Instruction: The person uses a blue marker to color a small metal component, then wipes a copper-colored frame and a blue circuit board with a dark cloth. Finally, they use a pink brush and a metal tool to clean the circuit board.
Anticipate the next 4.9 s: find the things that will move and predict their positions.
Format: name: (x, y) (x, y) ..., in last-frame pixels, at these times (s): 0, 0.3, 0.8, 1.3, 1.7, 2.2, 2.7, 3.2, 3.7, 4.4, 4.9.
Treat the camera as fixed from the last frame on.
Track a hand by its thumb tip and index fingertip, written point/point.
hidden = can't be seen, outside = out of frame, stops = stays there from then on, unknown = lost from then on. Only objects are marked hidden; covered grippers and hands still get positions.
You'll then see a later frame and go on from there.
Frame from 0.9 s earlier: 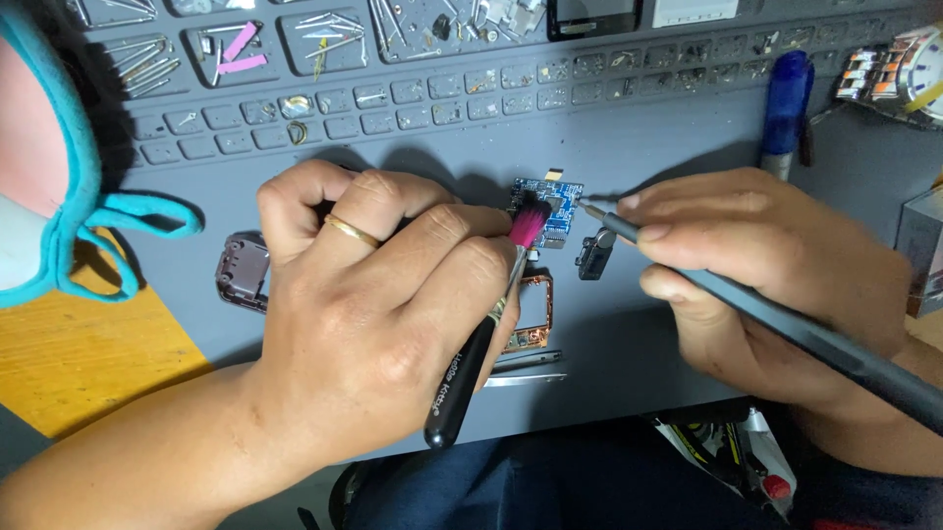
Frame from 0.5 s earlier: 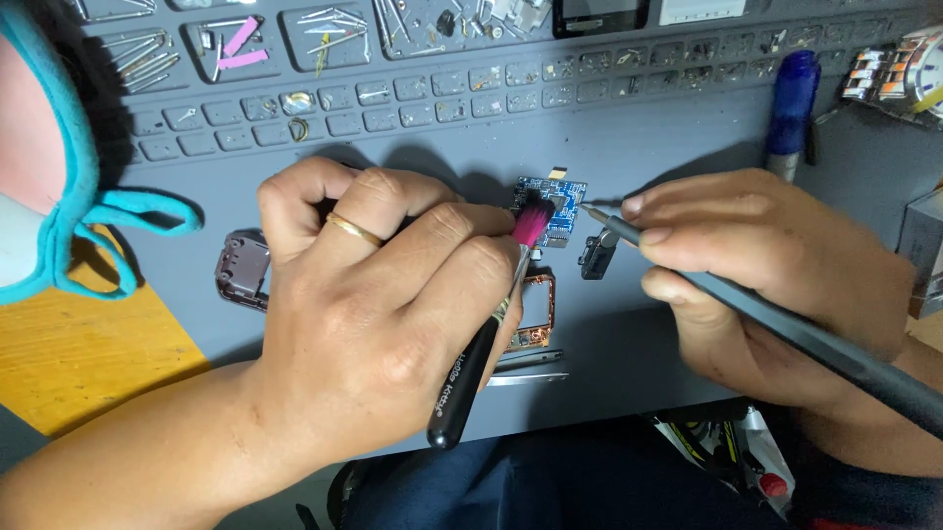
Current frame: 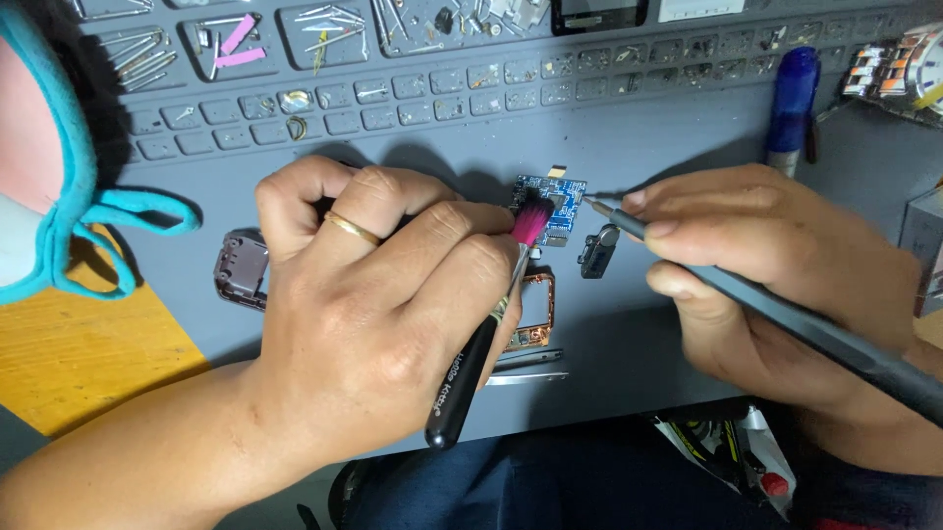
metal-tipped tool with dark gray handle: (771, 308) (757, 323) (752, 325) (754, 320) (754, 311) (747, 334) (749, 314) (749, 312) (740, 326) (742, 306) (738, 304)
right hand: (675, 309)/(653, 236) (662, 304)/(633, 263) (661, 313)/(634, 261) (666, 318)/(638, 256) (658, 301)/(635, 255) (646, 309)/(629, 281) (645, 288)/(628, 260) (650, 282)/(631, 252) (642, 309)/(617, 261) (647, 275)/(627, 240) (642, 284)/(626, 239)

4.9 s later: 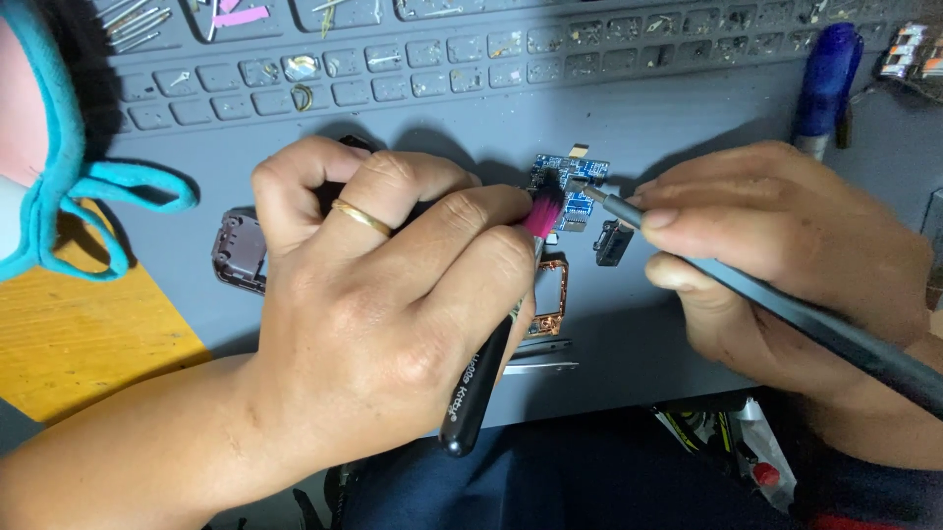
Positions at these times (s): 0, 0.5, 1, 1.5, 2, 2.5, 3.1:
metal-tipped tool with dark gray handle: (768, 299) (772, 292) (760, 302) (756, 315) (773, 292) (765, 324) (749, 334)
right hand: (665, 275)/(648, 229) (670, 282)/(651, 226) (667, 288)/(641, 237) (662, 284)/(625, 242) (671, 287)/(655, 227) (662, 296)/(644, 268) (658, 335)/(633, 273)

